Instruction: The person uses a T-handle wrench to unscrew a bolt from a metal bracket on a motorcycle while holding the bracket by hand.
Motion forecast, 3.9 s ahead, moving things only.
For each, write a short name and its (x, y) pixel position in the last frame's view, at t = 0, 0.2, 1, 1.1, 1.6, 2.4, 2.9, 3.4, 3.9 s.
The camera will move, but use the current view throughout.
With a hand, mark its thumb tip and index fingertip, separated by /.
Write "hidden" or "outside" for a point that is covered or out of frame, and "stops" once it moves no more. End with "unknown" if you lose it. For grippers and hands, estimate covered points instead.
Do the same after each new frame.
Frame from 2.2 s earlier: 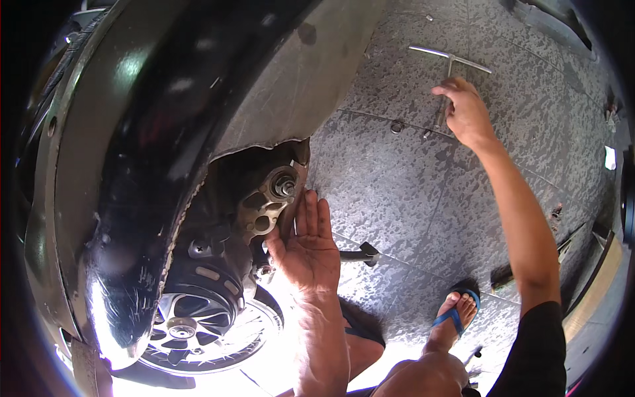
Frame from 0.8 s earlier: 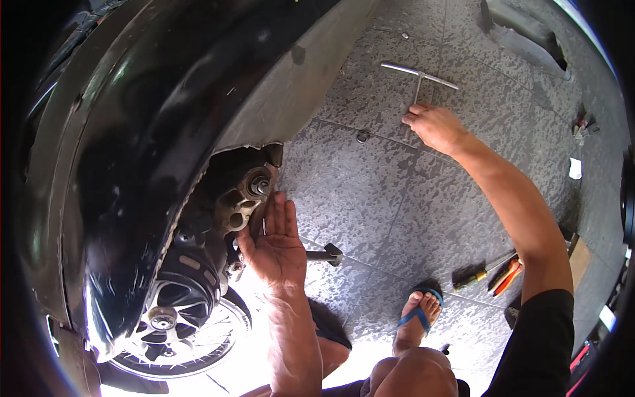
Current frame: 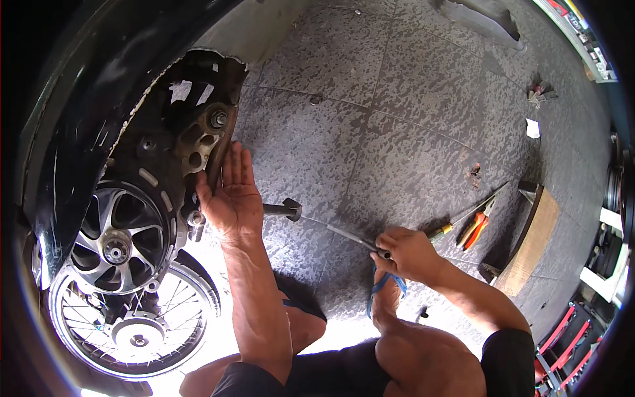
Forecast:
silver T-handle wrench: (369, 246) (373, 247) (375, 248) (375, 248) (378, 250) (331, 175) (256, 193) (279, 175) (280, 180)
rusty curved metal pipe bracket: (218, 154) (218, 155) (218, 159) (218, 160) (218, 160) (222, 162) (219, 165) stops
right hand: (375, 250)/(385, 242) (379, 253)/(388, 241) (388, 261)/(388, 247) (386, 262)/(387, 249) (381, 259)/(381, 243) (338, 181)/(336, 173) (287, 192)/(271, 182) (320, 154)/(320, 149) (303, 162)/(295, 167)

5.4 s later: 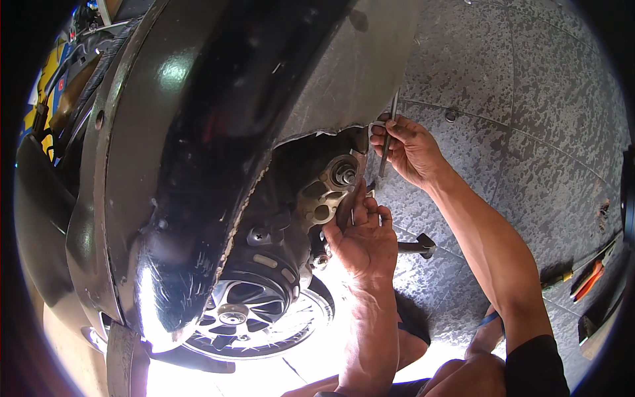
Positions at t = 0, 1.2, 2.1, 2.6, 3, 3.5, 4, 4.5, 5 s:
right hand: (391, 120)/(383, 117) (389, 105)/(380, 99) (392, 110)/(385, 109) (404, 117)/(397, 135) (398, 109)/(386, 115) (399, 114)/(392, 130) (397, 109)/(388, 114) (397, 116)/(390, 136) (392, 113)/(384, 113)

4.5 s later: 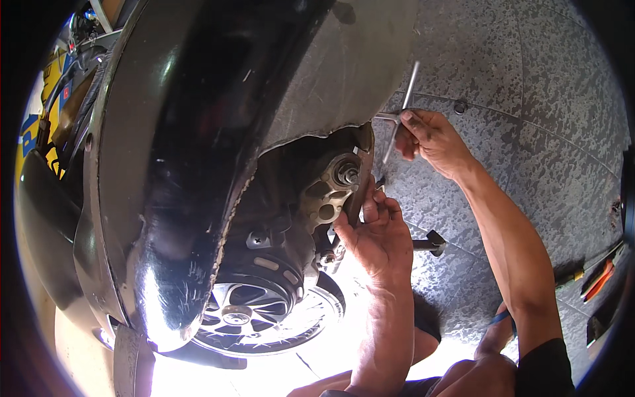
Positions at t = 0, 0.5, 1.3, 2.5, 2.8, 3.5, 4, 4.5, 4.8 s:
left hand: (333, 209)/(353, 184) (334, 209)/(354, 184) (336, 208)/(356, 182) (332, 266)/(338, 260) (330, 265)/(344, 261) (315, 287)/(340, 267) (316, 275)/(346, 252) (314, 276)/(343, 246) (315, 274)/(342, 245)
right hand: (404, 110)/(398, 131) (400, 108)/(392, 107) (395, 116)/(391, 131) (393, 114)/(392, 131) (395, 113)/(393, 130) (393, 109)/(393, 129) (394, 97)/(390, 132) (403, 114)/(389, 114) (400, 111)/(390, 135)

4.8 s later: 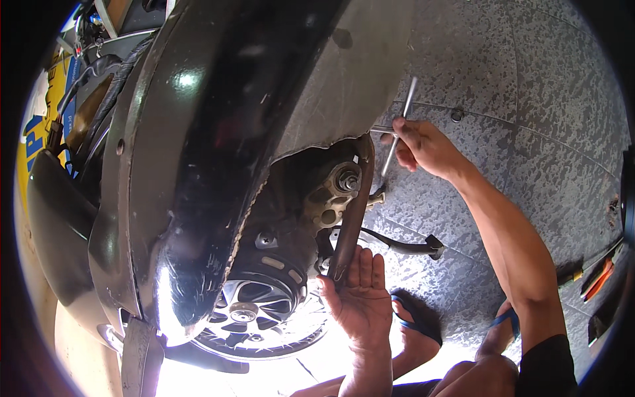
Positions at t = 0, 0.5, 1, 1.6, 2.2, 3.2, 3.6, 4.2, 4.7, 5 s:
silver T-handle wrench: (389, 131) (390, 130) (391, 134) (414, 124) (405, 118) (406, 118) (405, 121) (401, 120) (407, 116) (399, 119)
left hand: (317, 276)/(343, 248) (314, 277)/(343, 249) (316, 277)/(343, 249) (314, 279)/(341, 250) (316, 279)/(344, 249) (328, 263)/(356, 234) (333, 263)/(361, 232) (399, 153)/(382, 152) (404, 165)/(409, 171) (401, 160)/(402, 163)
right hand: (397, 119)/(388, 143) (391, 113)/(383, 135) (397, 127)/(387, 124) (429, 121)/(418, 131) (406, 115)/(398, 123) (405, 101)/(397, 120) (403, 107)/(397, 123) (396, 106)/(390, 121) (467, 74)/(415, 84) (392, 54)/(373, 88)

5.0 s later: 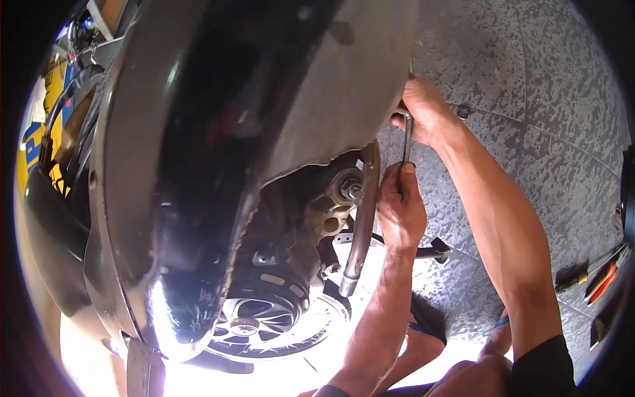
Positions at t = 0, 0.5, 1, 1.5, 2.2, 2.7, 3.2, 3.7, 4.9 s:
silver T-handle wrench: (405, 114) (407, 115) (408, 119) (410, 115) (410, 116) (403, 120) (409, 117) (423, 120) (425, 116)
left hand: (408, 158)/(408, 160) (371, 156)/(373, 143) (358, 182)/(362, 157) (357, 181)/(366, 160) (399, 135)/(420, 156) (390, 141)/(414, 157) (351, 202)/(357, 175) (348, 203)/(359, 179) (354, 201)/(366, 179)
right hand: (397, 46)/(378, 82) (402, 59)/(395, 93) (401, 53)/(389, 89) (403, 52)/(392, 88) (397, 55)/(385, 89) (413, 36)/(383, 56) (394, 55)/(377, 72) (413, 100)/(401, 105) (410, 92)/(401, 96)

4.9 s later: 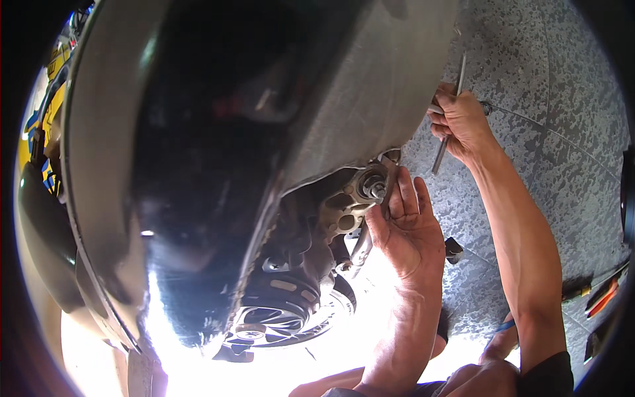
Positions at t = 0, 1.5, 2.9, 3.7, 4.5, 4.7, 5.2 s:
silver T-handle wrench: (443, 112) (435, 112) (491, 234) (491, 234) (505, 180) (508, 158) (464, 128)
right hand: (430, 85)/(420, 89) (409, 134)/(405, 130) outside (489, 200)/(487, 189) (511, 196)/(516, 182) (519, 193)/(518, 179) (473, 128)/(457, 131)

